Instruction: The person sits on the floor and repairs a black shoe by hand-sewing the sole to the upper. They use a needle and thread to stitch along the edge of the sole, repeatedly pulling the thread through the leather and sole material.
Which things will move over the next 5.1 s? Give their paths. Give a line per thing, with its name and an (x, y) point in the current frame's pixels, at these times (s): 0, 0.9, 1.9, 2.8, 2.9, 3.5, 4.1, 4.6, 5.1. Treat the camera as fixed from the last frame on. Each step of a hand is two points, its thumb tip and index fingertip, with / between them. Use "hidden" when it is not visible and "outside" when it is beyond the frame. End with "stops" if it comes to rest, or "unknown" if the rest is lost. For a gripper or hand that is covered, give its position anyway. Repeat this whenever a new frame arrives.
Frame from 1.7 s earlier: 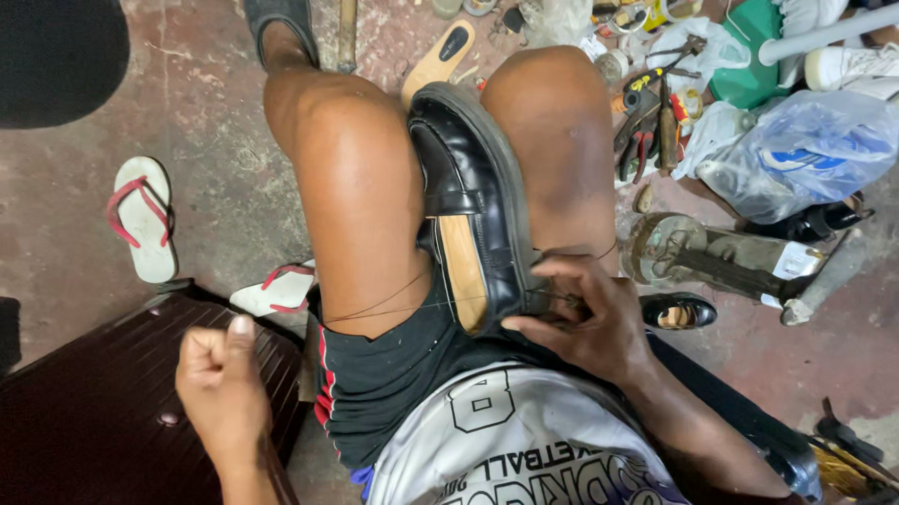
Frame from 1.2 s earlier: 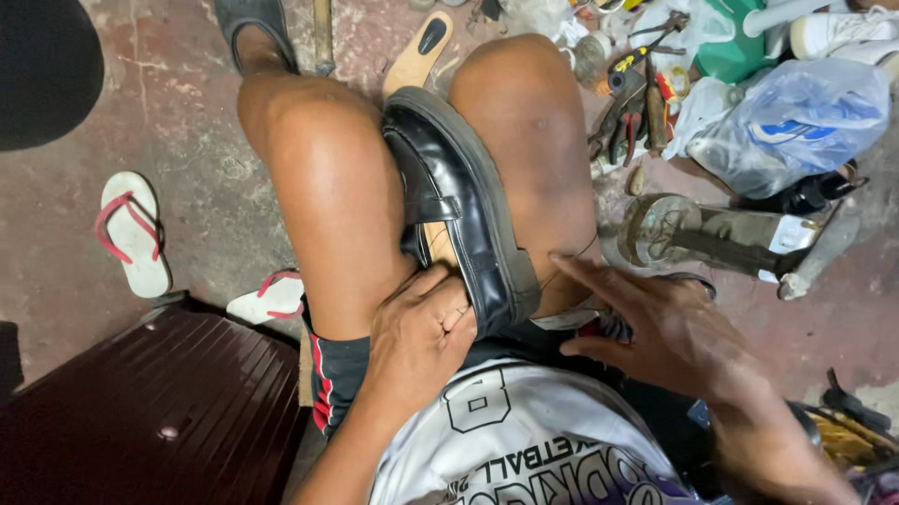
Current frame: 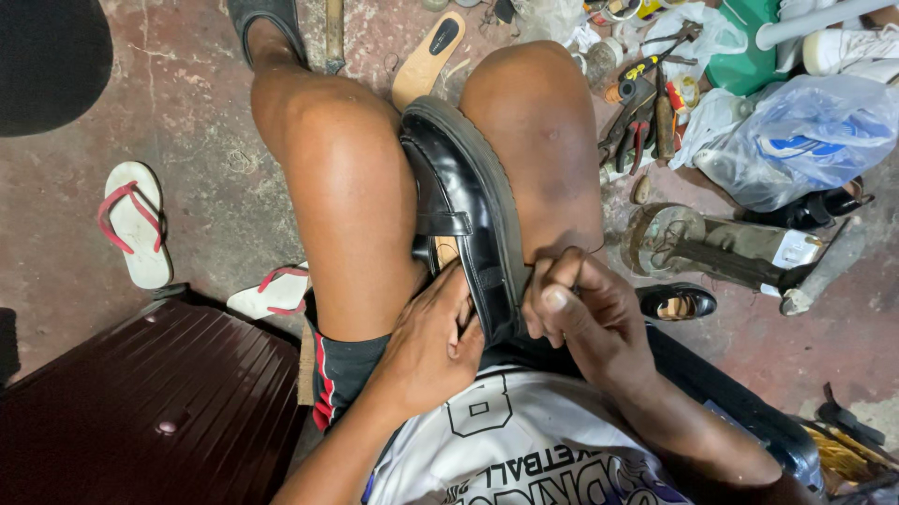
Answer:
black leather loafer: (465, 219) (468, 222) (463, 224) (457, 212) (457, 210) (464, 218) (489, 212) (474, 222) (464, 227)
stitching awl: (576, 290) hidden (547, 296) (525, 285) (518, 282) (533, 289) (580, 287) (570, 287) (533, 294)
black sewing thread: (590, 252) (575, 223) (584, 271) (584, 274) (589, 269) (453, 307) (366, 320) (331, 330) (363, 309)
left hand: (475, 321)/(482, 280) (464, 315)/(483, 287) (467, 311)/(477, 299) (485, 310)/(477, 316) (481, 306)/(477, 309) (397, 321)/(403, 326) (327, 302)/(306, 294) (420, 309)/(435, 317) (479, 308)/(485, 290)
right hand: (551, 291)/(557, 315) (544, 262)/(540, 279) (565, 315)/(541, 286) (558, 335)/(535, 307) (551, 328)/(529, 305) (535, 300)/(545, 287) (567, 292)/(573, 286) (554, 296)/(563, 290) (551, 315)/(547, 298)

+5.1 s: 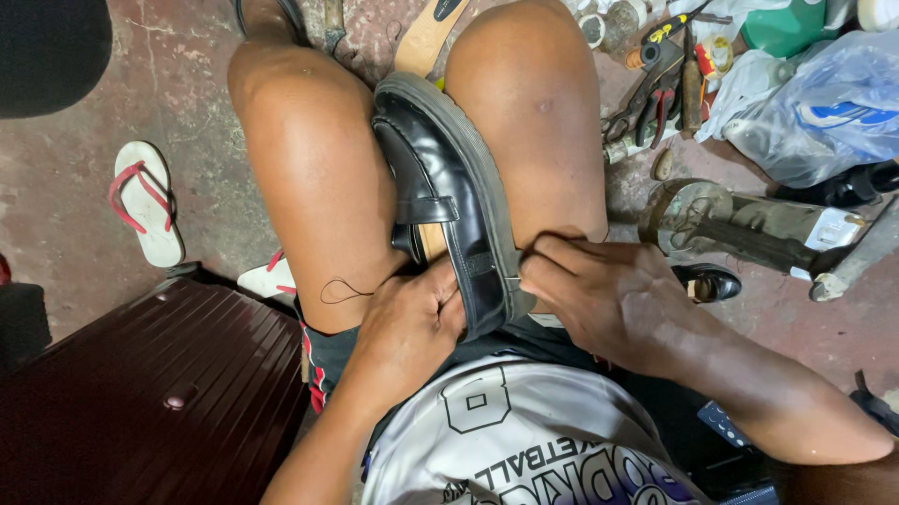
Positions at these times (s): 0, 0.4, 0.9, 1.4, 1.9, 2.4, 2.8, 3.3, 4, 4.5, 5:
black leather loafer: (451, 205) (458, 205) (451, 199) (455, 203) (452, 201) (451, 198) (456, 205) (462, 199) (467, 218) (473, 219) (463, 209)
stitching awl: (523, 278) (547, 271) (612, 297) (564, 324) (569, 314) (573, 303) (577, 293) (547, 275) (556, 324) (568, 290) (538, 271)
black sewing thread: (344, 292) (352, 298) (540, 287) (517, 310) (524, 288) (559, 229) (566, 222) (588, 209) (592, 215) (614, 237) (590, 224)
left hand: (467, 292)/(473, 272) (468, 300)/(473, 286) (502, 325)/(486, 295) (459, 308)/(460, 261) (521, 340)/(468, 219) (527, 332)/(472, 213) (416, 286)/(412, 255) (446, 281)/(427, 305) (469, 300)/(462, 292) (467, 312)/(470, 289) (480, 299)/(453, 312)
right hand: (542, 300)/(537, 282) (559, 289)/(587, 268) (567, 302)/(605, 285) (532, 342)/(537, 300) (588, 240)/(589, 243) (649, 284)/(626, 241) (562, 310)/(547, 256) (492, 310)/(517, 233) (520, 348)/(537, 227) (549, 312)/(568, 291) (498, 258)/(517, 275)

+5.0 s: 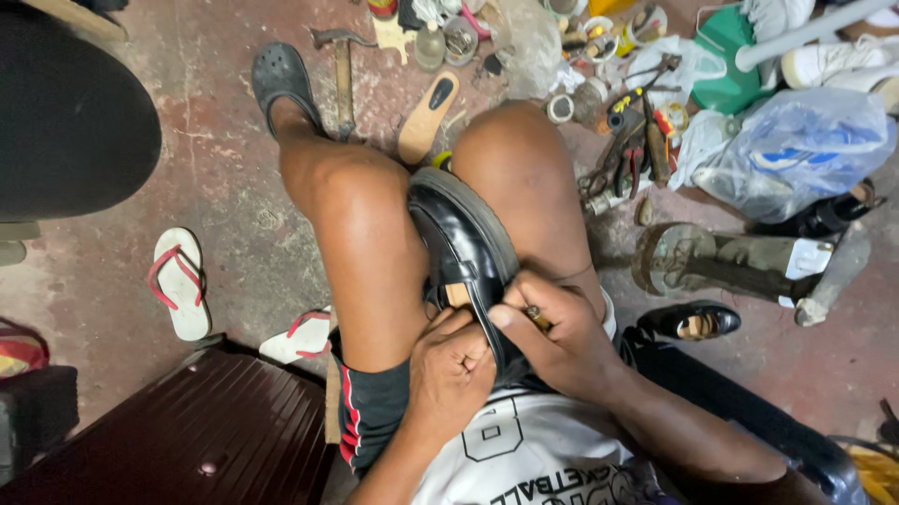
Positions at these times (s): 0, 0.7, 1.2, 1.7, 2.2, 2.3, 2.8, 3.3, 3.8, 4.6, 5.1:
stitching awl: (535, 317) (564, 306) (585, 298) (528, 334) (519, 328) (503, 324) (553, 318) (552, 316) (520, 323) (628, 293) (601, 326)
black sewing thread: (573, 275) (549, 223) (545, 307) (572, 296) (574, 295) (574, 294) (390, 355) (466, 348) (467, 331) (550, 306) (551, 321)
left hand: (489, 346)/(466, 358) (476, 337)/(452, 356) (482, 347)/(487, 333) (481, 349)/(488, 331) (490, 346)/(480, 351) (488, 342)/(471, 352) (319, 367)/(309, 363) (406, 355)/(420, 370) (468, 344)/(478, 316) (444, 344)/(445, 324) (530, 337)/(529, 323)
right hand: (501, 309)/(518, 322) (521, 236)/(529, 261) (594, 307)/(572, 288) (555, 351)/(528, 325) (552, 356)/(525, 326) (541, 349)/(514, 324) (537, 322)/(552, 313) (534, 323)/(545, 314) (531, 331)/(536, 325) (581, 303)/(633, 288) (558, 342)/(603, 325)

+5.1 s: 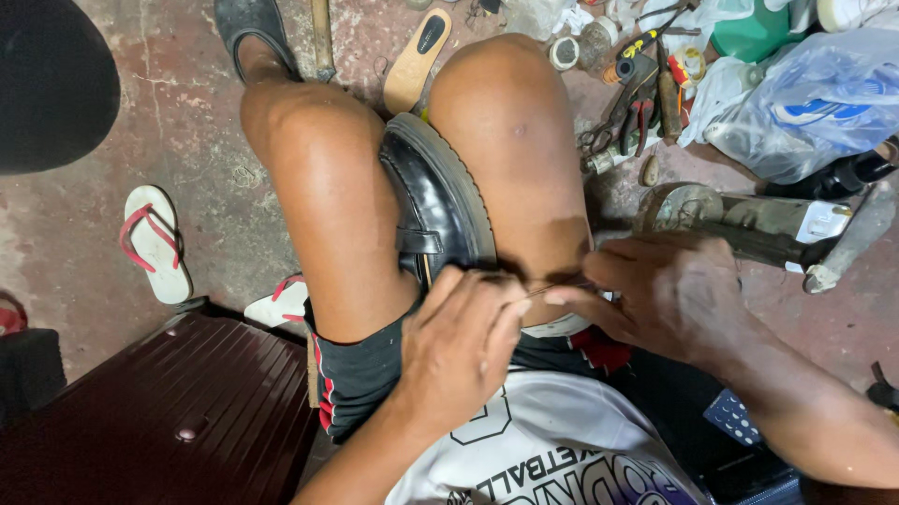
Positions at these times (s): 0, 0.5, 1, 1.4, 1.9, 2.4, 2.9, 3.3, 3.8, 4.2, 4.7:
stitching awl: (597, 292) (617, 330) (825, 107) (680, 196) (523, 293) (536, 278) (555, 320) (533, 291) (487, 264) (469, 258) (590, 249)
black sewing thread: (541, 286) (550, 333) (543, 242) (541, 227) (558, 216) (372, 302) (325, 327) (326, 327) (332, 322) (321, 320) (535, 266)
left hand: (516, 305)/(515, 289) (497, 338)/(499, 270) (537, 350)/(451, 226) (530, 343)/(458, 226) (448, 298)/(428, 315) (143, 357)/(176, 405) (451, 307)/(438, 299) (430, 302)/(420, 313) (451, 296)/(455, 275) (437, 291)/(427, 302) (458, 296)/(417, 318)
right hand: (548, 309)/(599, 291) (575, 349)/(578, 341) (774, 97)/(771, 82) (579, 301)/(548, 263) (477, 332)/(492, 251) (484, 308)/(506, 237) (528, 343)/(534, 231) (512, 315)/(536, 284) (453, 248)/(469, 262) (433, 247)/(455, 257) (594, 260)/(581, 243)

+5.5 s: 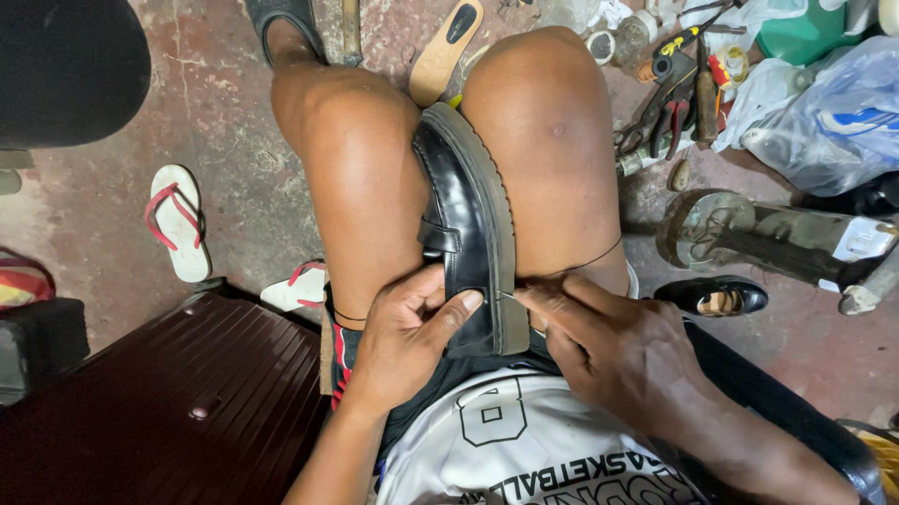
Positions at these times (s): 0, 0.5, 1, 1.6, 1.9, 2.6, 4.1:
black leather loafer: (471, 231) (468, 223) (499, 230) (483, 230) (480, 231) stops
stitching awl: (524, 297) (544, 290) (563, 283) (559, 284) (536, 286) (666, 269) hidden
black sewing thread: (593, 258) (588, 261) (381, 317) (465, 314) (356, 322) (573, 272) (576, 247)
left hand: (476, 297)/(428, 318) (484, 291)/(457, 311) (330, 330)/(326, 316) (433, 293)/(455, 298) (483, 302)/(485, 280) (462, 303)/(460, 282) (558, 358)/(493, 228)
right hand: (553, 326)/(521, 288) (522, 308)/(513, 291) (565, 290)/(573, 278) (550, 291)/(551, 276) (543, 295)/(553, 285) (603, 270)/(664, 260) outside

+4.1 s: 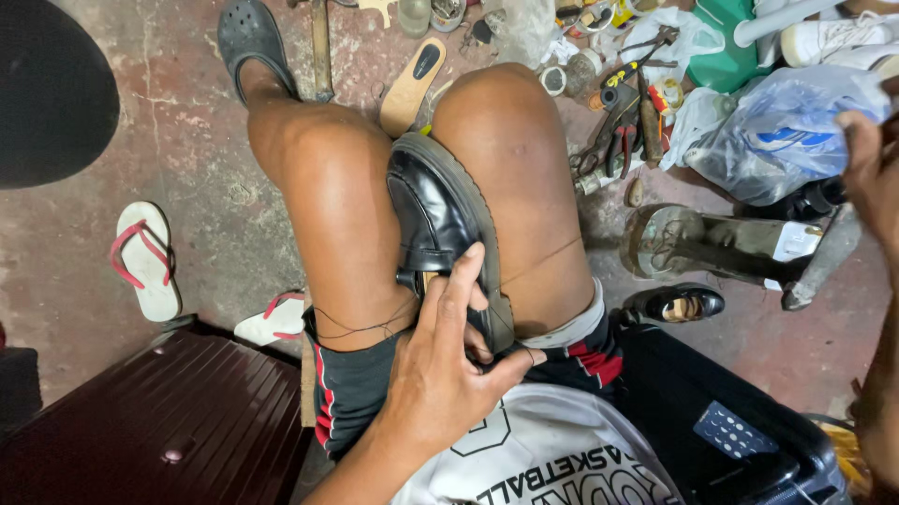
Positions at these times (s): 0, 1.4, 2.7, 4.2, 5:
black leather loafer: (448, 245) (446, 245) (435, 229) (441, 244) (455, 251)
stitching awl: hidden (584, 341) (481, 276) (498, 295) (521, 285)
black sewing thread: (542, 261) (544, 264) (550, 244) (546, 263) (485, 298)
left hand: (532, 360)/(466, 243) (446, 319)/(429, 326) (430, 304)/(409, 322) (466, 307)/(430, 324) (378, 337)/(359, 303)
right hand: (816, 134)/(806, 117) (531, 348)/(526, 252) (450, 266)/(461, 280) (523, 322)/(505, 290) (527, 293)/(524, 278)

